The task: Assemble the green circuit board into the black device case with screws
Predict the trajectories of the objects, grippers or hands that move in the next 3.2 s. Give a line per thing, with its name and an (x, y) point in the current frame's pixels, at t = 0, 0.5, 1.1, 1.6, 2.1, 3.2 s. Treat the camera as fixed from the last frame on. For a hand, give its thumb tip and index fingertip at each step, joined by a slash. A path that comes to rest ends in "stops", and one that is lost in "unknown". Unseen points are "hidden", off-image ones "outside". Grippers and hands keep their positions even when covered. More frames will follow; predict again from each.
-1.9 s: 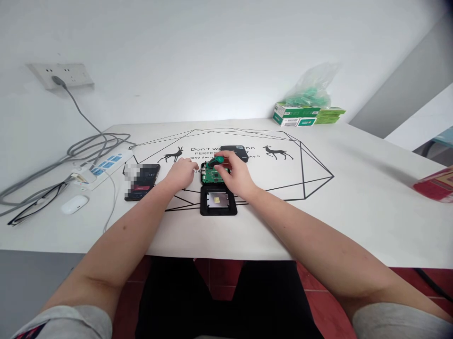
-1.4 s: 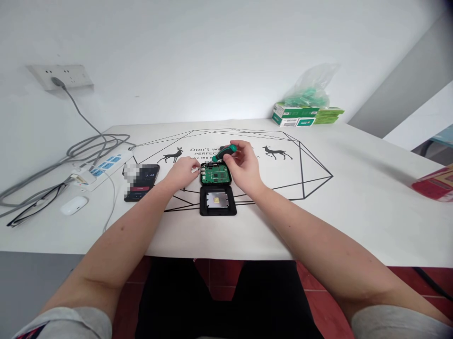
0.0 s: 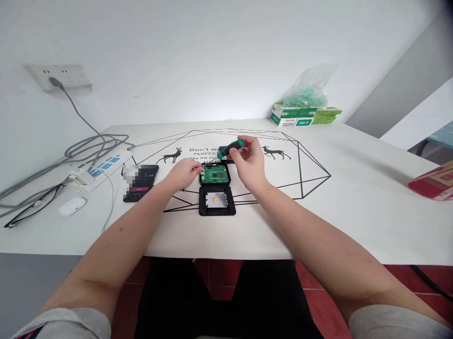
green and black screwdriver: (226, 152) (227, 154) (205, 176) (208, 178) (204, 178) (210, 176)
left hand: (201, 168)/(202, 173) (210, 183)/(207, 186) (208, 208)/(209, 206) (204, 206)/(209, 207) unknown
right hand: (230, 149)/(237, 140) (231, 149)/(231, 133) (207, 177)/(195, 159) (201, 182)/(198, 165) (197, 179)/(187, 165) (219, 167)/(206, 164)

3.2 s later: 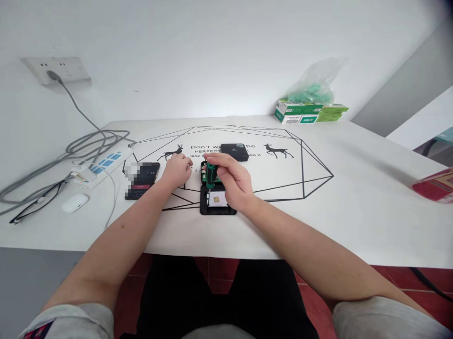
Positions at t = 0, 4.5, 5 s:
right hand: (220, 168)/(207, 164) (211, 173)/(212, 163) (203, 176)/(211, 167)

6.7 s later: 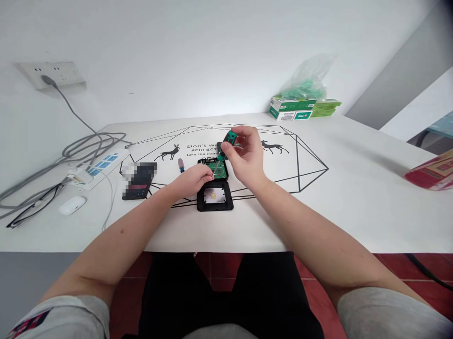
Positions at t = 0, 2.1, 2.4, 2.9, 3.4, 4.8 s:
green and black screwdriver: (225, 149) (224, 168) stops
right hand: (223, 144)/(230, 132) (230, 154)/(220, 155) (224, 153)/(225, 154) (219, 156)/(223, 156) (230, 153)/(220, 153) (219, 156)/(224, 151)

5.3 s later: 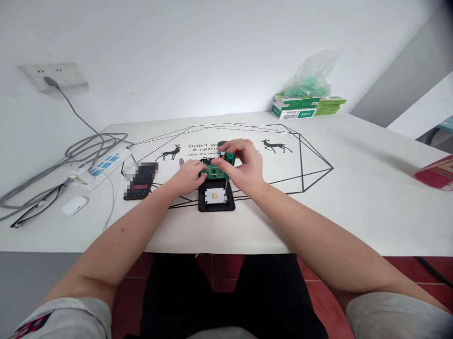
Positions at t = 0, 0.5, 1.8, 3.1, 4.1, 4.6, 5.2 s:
green and black screwdriver: (229, 165) (225, 167) (225, 167) (228, 147) (244, 158) (252, 155) (254, 155)
black case cover with metal plate and label: (216, 197) (216, 197) (216, 197) (216, 197) (217, 196) (211, 180) (192, 152)
right hand: (214, 160)/(226, 155) (226, 155)/(216, 154) (220, 158)/(214, 156) (224, 141)/(236, 133) (240, 162)/(238, 155) (247, 148)/(251, 146) (256, 146)/(257, 143)

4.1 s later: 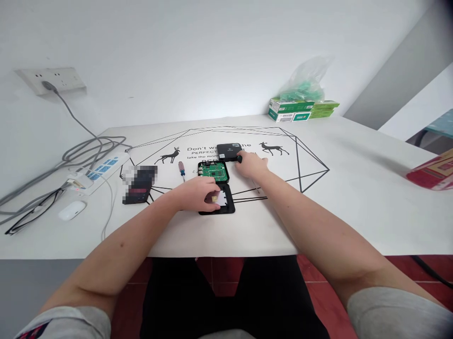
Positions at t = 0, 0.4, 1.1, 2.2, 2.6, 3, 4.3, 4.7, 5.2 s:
green and black screwdriver: (242, 160) (250, 157) (252, 157) (246, 183) stops
black case cover with metal plate and label: (217, 199) (211, 183) (191, 155) (206, 159) (209, 162) (212, 166) (213, 171) stops
left hand: (217, 205)/(215, 201) (216, 181)/(217, 177) (193, 154)/(189, 151) (206, 166)/(198, 153) (209, 180)/(193, 150) (208, 182)/(197, 156) (208, 177)/(204, 166) (208, 179)/(204, 171) (208, 183)/(205, 167)
right hand: (239, 164)/(237, 158) (245, 151)/(249, 149) (254, 148)/(255, 146) (216, 163)/(217, 159) (218, 171)/(220, 161) (219, 169)/(220, 157) (217, 171)/(216, 163) (216, 172)/(215, 166) (216, 173)/(215, 168)

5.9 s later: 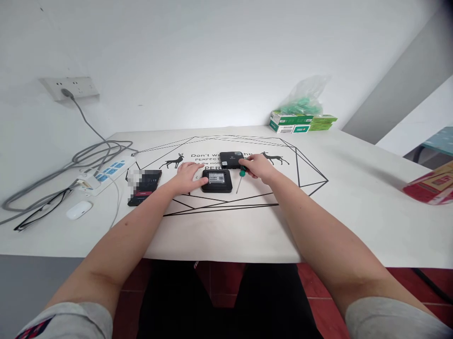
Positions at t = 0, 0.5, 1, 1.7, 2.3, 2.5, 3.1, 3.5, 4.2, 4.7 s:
green and black screwdriver: (243, 171) (219, 167) (211, 174) (223, 163) (222, 164) (222, 165) (222, 164) (223, 164) (226, 159) (218, 167)
left hand: (205, 179)/(204, 167) (194, 174)/(199, 174) (194, 176)/(202, 177) (202, 175)/(205, 170) (204, 176)/(208, 174) (204, 177)/(207, 174) (205, 177)/(208, 172) (208, 181)/(211, 175) (209, 180)/(207, 171) (210, 184)/(204, 168)
right hand: (238, 161)/(246, 167) (217, 170)/(217, 162) (210, 178)/(207, 170) (221, 167)/(220, 159) (220, 168)/(218, 160) (220, 167)/(219, 160) (220, 166)/(220, 159) (220, 166)/(220, 159) (225, 162)/(227, 153) (217, 171)/(217, 165)

